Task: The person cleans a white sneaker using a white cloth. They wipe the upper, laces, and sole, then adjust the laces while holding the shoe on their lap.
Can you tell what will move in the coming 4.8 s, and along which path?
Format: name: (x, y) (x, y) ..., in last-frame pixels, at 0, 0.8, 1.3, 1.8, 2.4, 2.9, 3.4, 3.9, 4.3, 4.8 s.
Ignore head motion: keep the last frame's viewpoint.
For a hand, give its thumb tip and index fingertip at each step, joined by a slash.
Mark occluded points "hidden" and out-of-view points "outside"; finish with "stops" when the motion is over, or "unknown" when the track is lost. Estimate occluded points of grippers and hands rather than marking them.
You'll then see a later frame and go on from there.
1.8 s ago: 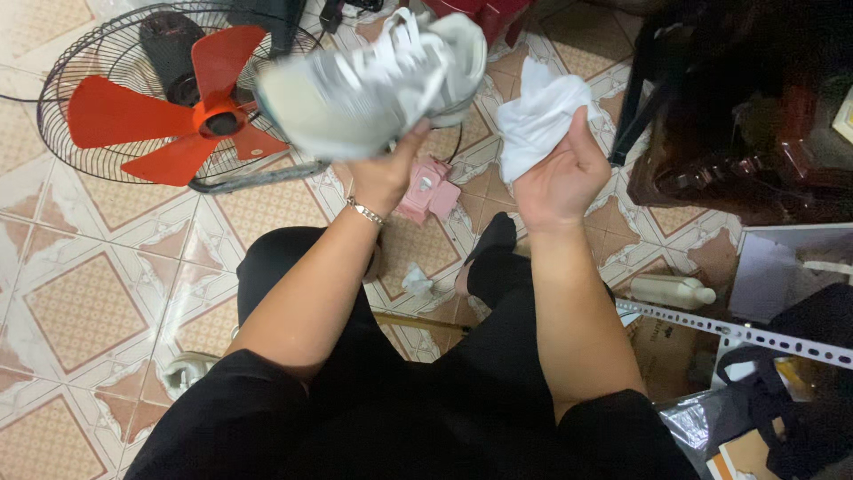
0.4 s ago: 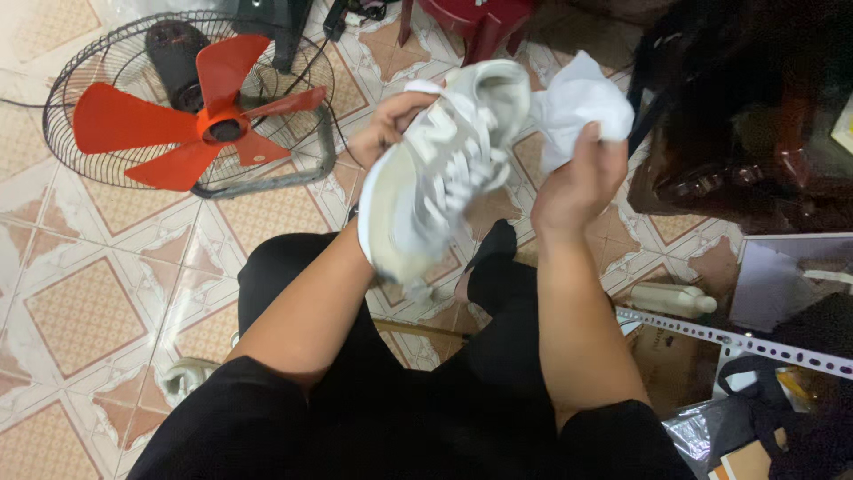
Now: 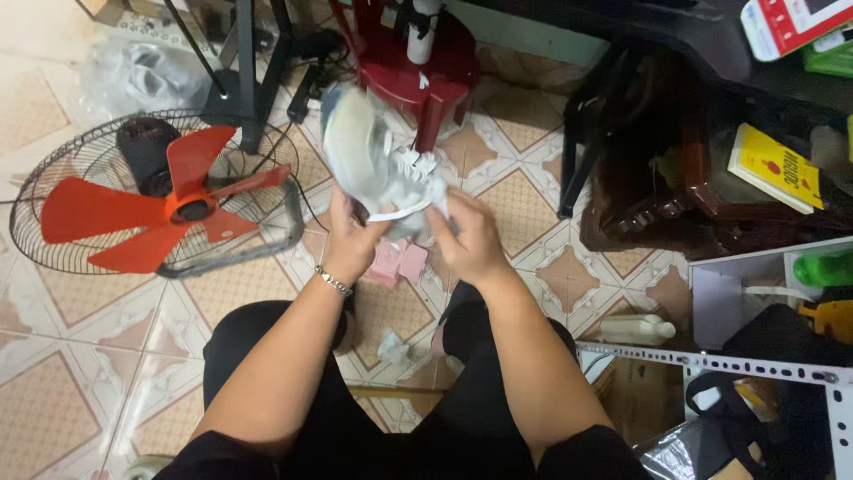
white and grey sneaker: (376, 163) (399, 201) (387, 401) outside (375, 464) outside (373, 460) (379, 449) (383, 454) (377, 472)
white cloth: (416, 220) (402, 267) (404, 467) outside outside outside outside outside stops
left hand: (399, 216)/(369, 172) (373, 196)/(377, 189) (370, 394)/(386, 371) (347, 467)/(371, 434) (347, 436)/(361, 404) outside/(380, 444) (347, 441)/(361, 404) (350, 427)/(363, 396) (355, 435)/(371, 407) (343, 466)/(364, 425)
right hand: (430, 205)/(430, 216) (400, 276)/(404, 287) (399, 463)/(389, 464) outside outside outside outside outside outside outside

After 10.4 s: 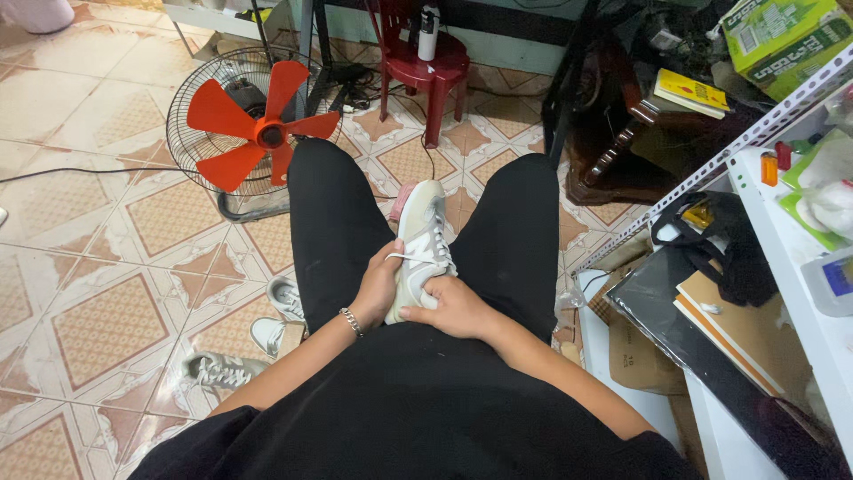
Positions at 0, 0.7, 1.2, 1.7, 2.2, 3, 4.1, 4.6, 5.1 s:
white and grey sneaker: (421, 249) (419, 245) (419, 246) (419, 246) (417, 246) (421, 246) (407, 231) (389, 234) (388, 240)
white cloth: (428, 296) (427, 292) (428, 293) (429, 292) (427, 292) (429, 295) (442, 269) (468, 265) (475, 251)
left hand: (403, 239)/(416, 245) (404, 233)/(418, 242) (402, 234)/(418, 246) (401, 235)/(416, 243) (398, 238)/(413, 243) (406, 237)/(415, 239) (384, 235)/(399, 230) (362, 243)/(370, 226) (351, 239)/(368, 217)
right hand: (405, 308)/(435, 311) (404, 304)/(427, 306) (401, 307)/(421, 305) (402, 308)/(418, 302) (402, 308)/(423, 303) (404, 313)/(434, 313) (420, 290)/(432, 273) (495, 248)/(470, 236) (483, 262)/(477, 246)

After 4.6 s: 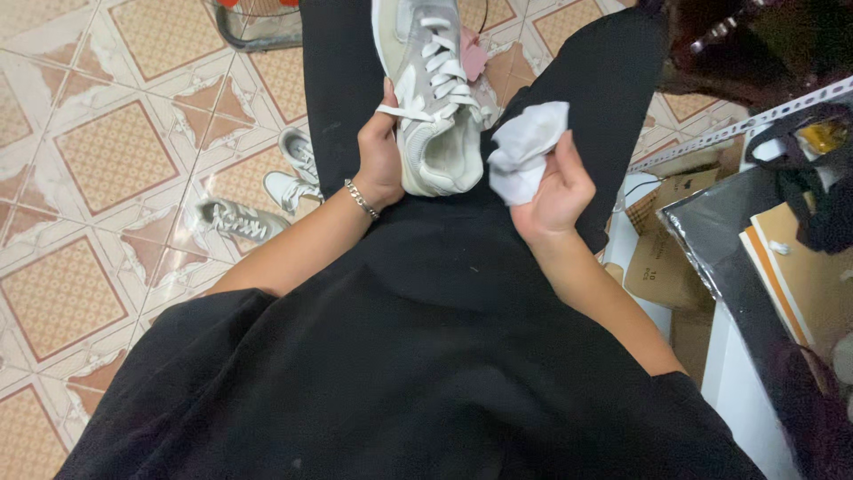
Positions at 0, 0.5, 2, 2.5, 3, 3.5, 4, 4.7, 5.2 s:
white and grey sneaker: (429, 91) (428, 100) (455, 102) stops
white cloth: (525, 149) (547, 136) (472, 176) (468, 176) (466, 176) stops
left hand: (394, 99)/(406, 75) (382, 92)/(406, 63) (433, 85)/(449, 88) (435, 87)/(452, 91) (436, 85)/(451, 89) (446, 89)/(459, 90) (437, 95)/(451, 87) (447, 87)/(462, 94) (446, 95)/(457, 92)
right hand: (566, 133)/(537, 111) (554, 154)/(550, 129) (451, 180)/(453, 176) (448, 182)/(453, 179) (446, 182)/(450, 184) (446, 177)/(452, 184) (445, 178)/(459, 178) (445, 177)/(443, 176) (448, 176)/(448, 176)

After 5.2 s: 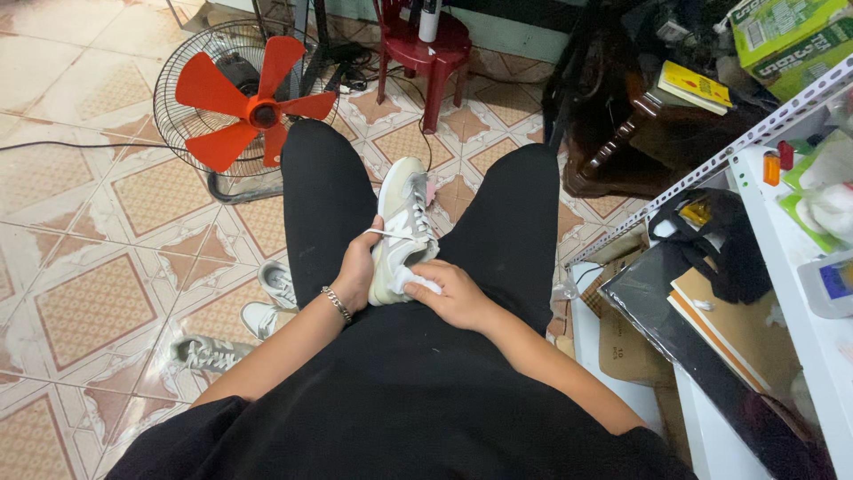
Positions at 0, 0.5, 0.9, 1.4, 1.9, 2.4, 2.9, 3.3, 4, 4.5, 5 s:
left hand: (394, 223)/(405, 220) (389, 226)/(393, 215) (388, 228)/(386, 211) (398, 228)/(397, 212) (396, 222)/(401, 216) (397, 228)/(397, 209) (392, 228)/(392, 208) (384, 228)/(385, 211) (385, 223)/(387, 211) (394, 223)/(399, 216) (398, 226)/(400, 216)
right hand: (406, 285)/(406, 285) (402, 285)/(413, 279) (403, 285)/(413, 263) (405, 291)/(416, 279) (404, 288)/(414, 279) (404, 288)/(413, 280) (434, 291)/(412, 269) (427, 274)/(408, 270) (409, 289)/(424, 259) (408, 288)/(417, 257) (405, 295)/(416, 253)

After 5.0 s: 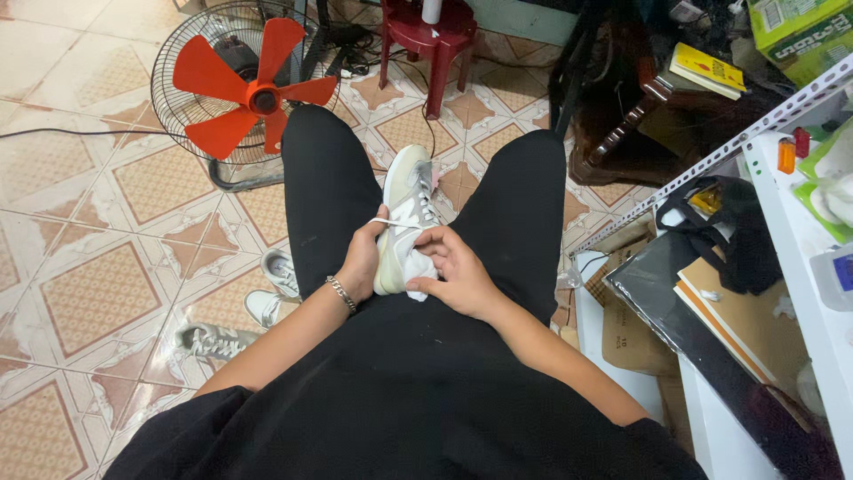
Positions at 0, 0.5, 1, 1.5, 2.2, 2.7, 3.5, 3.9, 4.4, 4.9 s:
white and grey sneaker: (407, 217) (407, 218) (411, 218) (410, 218) (410, 218) (407, 216) (408, 216) (396, 208) (357, 195) (339, 235)
white cloth: (418, 269) (418, 264) (421, 266) (420, 269) (421, 267) (424, 263) (425, 261) (431, 260) (425, 234) (406, 242)
left hand: (400, 214)/(402, 203) (394, 214)/(402, 207) (399, 216)/(402, 204) (399, 215)/(405, 204) (397, 214)/(403, 203) (394, 215)/(400, 204) (395, 216)/(399, 202) (383, 215)/(385, 199) (325, 207)/(332, 191) (297, 234)/(316, 243)
right hand: (407, 284)/(419, 242) (408, 281)/(421, 239) (406, 287)/(411, 243) (402, 286)/(403, 243) (405, 284)/(401, 242) (408, 282)/(421, 226) (405, 280)/(415, 232) (409, 266)/(419, 243) (410, 223)/(418, 195) (385, 240)/(387, 238)

